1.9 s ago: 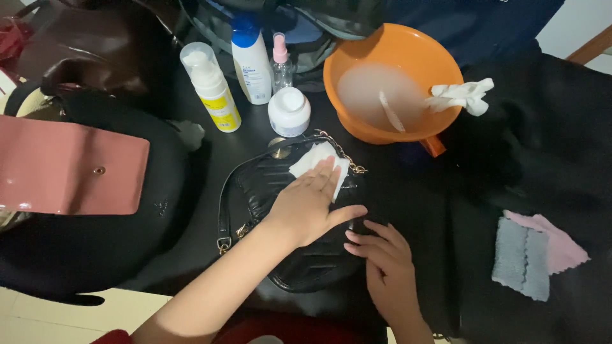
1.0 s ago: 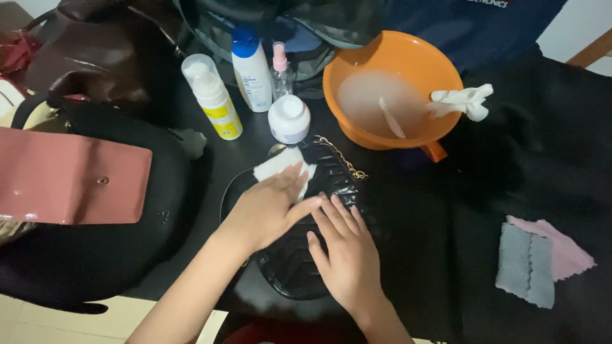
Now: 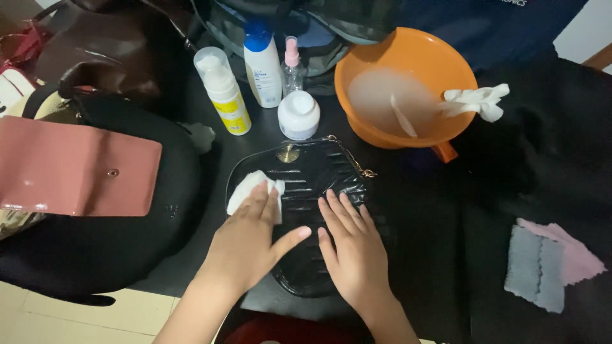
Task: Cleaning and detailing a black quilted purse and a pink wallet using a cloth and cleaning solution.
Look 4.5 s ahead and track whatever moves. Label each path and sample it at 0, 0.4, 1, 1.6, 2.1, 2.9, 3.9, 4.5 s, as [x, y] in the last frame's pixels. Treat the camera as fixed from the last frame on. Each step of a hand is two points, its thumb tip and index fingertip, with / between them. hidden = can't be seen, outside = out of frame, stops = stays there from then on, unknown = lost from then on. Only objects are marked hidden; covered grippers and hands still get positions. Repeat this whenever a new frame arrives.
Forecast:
black quilted purse with gold chain: [311, 222] [309, 222] [310, 217] [310, 220] [308, 217] [319, 220] [322, 224] [323, 227]
folded white cleaning wipe: [256, 195] [274, 177] [270, 204] [251, 197] [291, 249] [341, 173] [339, 173] [329, 189]
left hand: [308, 228]/[274, 188] [322, 212]/[292, 173] [342, 257]/[293, 203] [314, 231]/[269, 187] [354, 327]/[318, 255] [388, 228]/[363, 170] [387, 216]/[358, 165] [360, 240]/[354, 187]
right hand: [321, 230]/[320, 201] [322, 230]/[319, 201] [325, 233]/[321, 199] [329, 230]/[322, 200] [336, 234]/[321, 200] [394, 230]/[392, 208] stops

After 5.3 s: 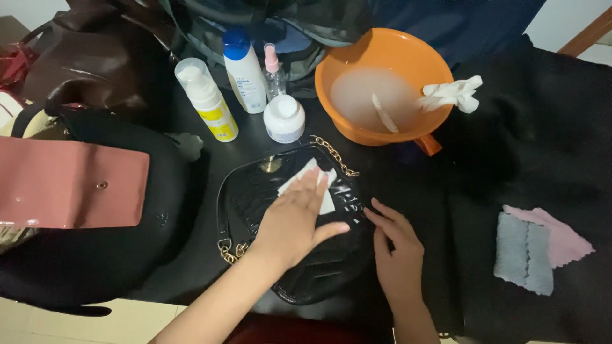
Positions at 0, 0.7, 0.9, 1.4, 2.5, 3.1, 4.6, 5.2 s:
folded white cleaning wipe: [310, 184] [311, 241] [318, 256] [254, 195] [350, 276] [407, 189] [363, 220] [345, 215]
left hand: [347, 227]/[325, 175] [352, 303]/[338, 236] [346, 320]/[342, 254] [276, 223]/[263, 184] [345, 314]/[347, 252] [320, 319]/[295, 236] [284, 258]/[251, 204] [269, 240]/[252, 205]
right hand: [379, 229]/[366, 209] [380, 229]/[367, 210] [379, 230]/[367, 211] [380, 230]/[369, 210] [369, 265]/[354, 251] [408, 196]/[412, 183] [368, 242]/[362, 217] [354, 239]/[335, 216]

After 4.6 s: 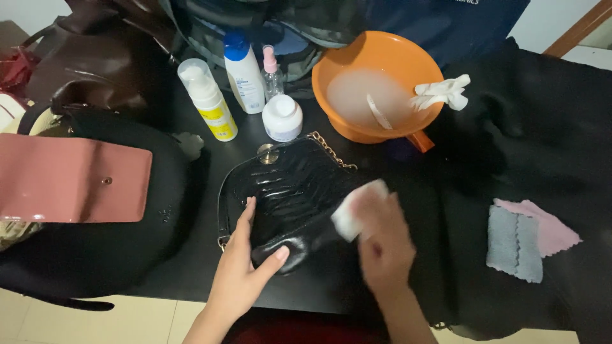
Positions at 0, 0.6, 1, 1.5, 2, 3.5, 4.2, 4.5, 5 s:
black quilted purse with gold chain: [298, 212] [294, 204] [294, 201] [291, 199] [278, 194] [266, 198] [275, 204] [283, 211] [291, 206]
folded white cleaning wipe: [359, 210] [342, 204] [279, 241] [293, 225] [284, 202] [235, 245] [235, 242] [247, 250] [304, 283]
left hand: [283, 248]/[250, 198] [268, 232]/[251, 199] [260, 228]/[251, 201] [257, 228]/[254, 203] [286, 248]/[288, 212] [272, 283]/[249, 250] [254, 272]/[241, 248] [252, 271]/[258, 260] [295, 304]/[309, 299]
right hand: [363, 231]/[357, 207] [350, 226]/[332, 205] [295, 258]/[267, 248] [304, 254]/[285, 225] [288, 242]/[291, 205] [294, 173]/[282, 165] [313, 200]/[297, 184] [323, 213]/[306, 198] [356, 288]/[352, 247]

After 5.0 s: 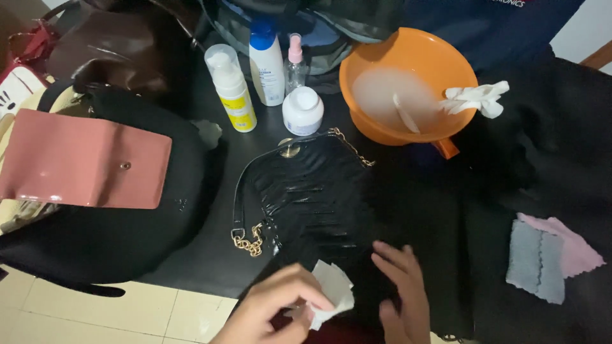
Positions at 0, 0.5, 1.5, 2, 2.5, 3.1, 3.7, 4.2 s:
black quilted purse with gold chain: [316, 212] [316, 212] [371, 239] [336, 242] [306, 264] [335, 221] [334, 221] [327, 220]
folded white cleaning wipe: [327, 291] [437, 200] [399, 194] [252, 239] [307, 263] [350, 282] [385, 200] [428, 180]
left hand: [316, 312]/[333, 309] [262, 234]/[264, 217] [340, 277]/[350, 292] unknown
right hand: [376, 298]/[372, 255] [450, 210]/[455, 197] [412, 222]/[398, 208] [247, 307]/[232, 291] unknown

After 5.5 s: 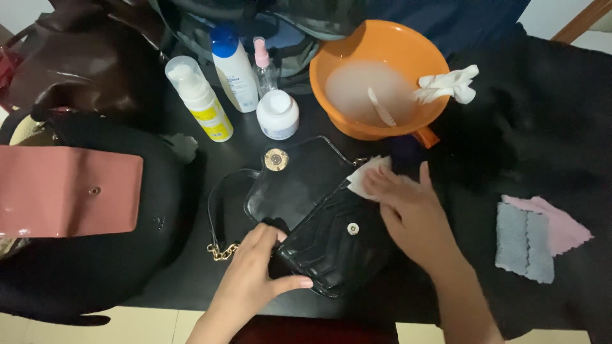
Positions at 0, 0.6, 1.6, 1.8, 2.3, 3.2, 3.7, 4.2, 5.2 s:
folded white cleaning wipe: [370, 178] [337, 250] [361, 256] [395, 203] [369, 175] [275, 198] [292, 199] [300, 155] [323, 172]
left hand: [312, 283]/[286, 245] [311, 284]/[284, 246] [306, 280]/[281, 250] [308, 279]/[283, 250] [309, 278]/[285, 247] [259, 241]/[258, 217] [308, 254]/[308, 202] [330, 198]/[306, 147] [330, 218]/[332, 181]
right hand: [384, 205]/[362, 184] [363, 267]/[326, 257] [386, 283]/[355, 260] [394, 234]/[387, 203] [376, 207]/[361, 173] [335, 195]/[324, 174] [324, 220]/[319, 188] [327, 219]/[319, 193] [351, 200]/[361, 165]

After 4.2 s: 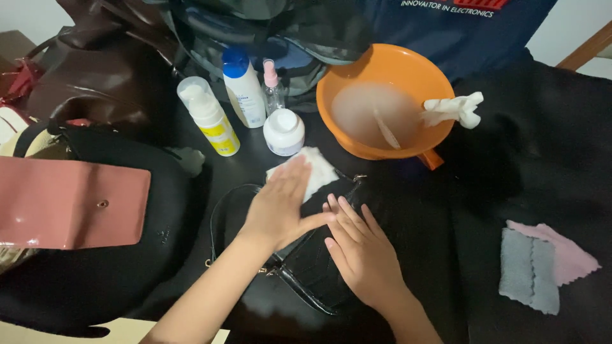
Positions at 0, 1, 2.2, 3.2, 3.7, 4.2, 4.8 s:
folded white cleaning wipe: [306, 174] [328, 193] [301, 172] [286, 177] [287, 176] [313, 166] [327, 169]
left hand: [334, 218]/[312, 166] [333, 239]/[337, 201] [329, 208]/[304, 166] [319, 214]/[291, 170] [316, 196]/[288, 172] [331, 180]/[313, 162] [357, 193]/[347, 177]
right hand: [330, 240]/[323, 213] [354, 222]/[365, 187] [347, 226]/[340, 198] [347, 226]/[338, 202] [349, 225]/[337, 202] [349, 227]/[338, 203] [351, 228]/[339, 209]

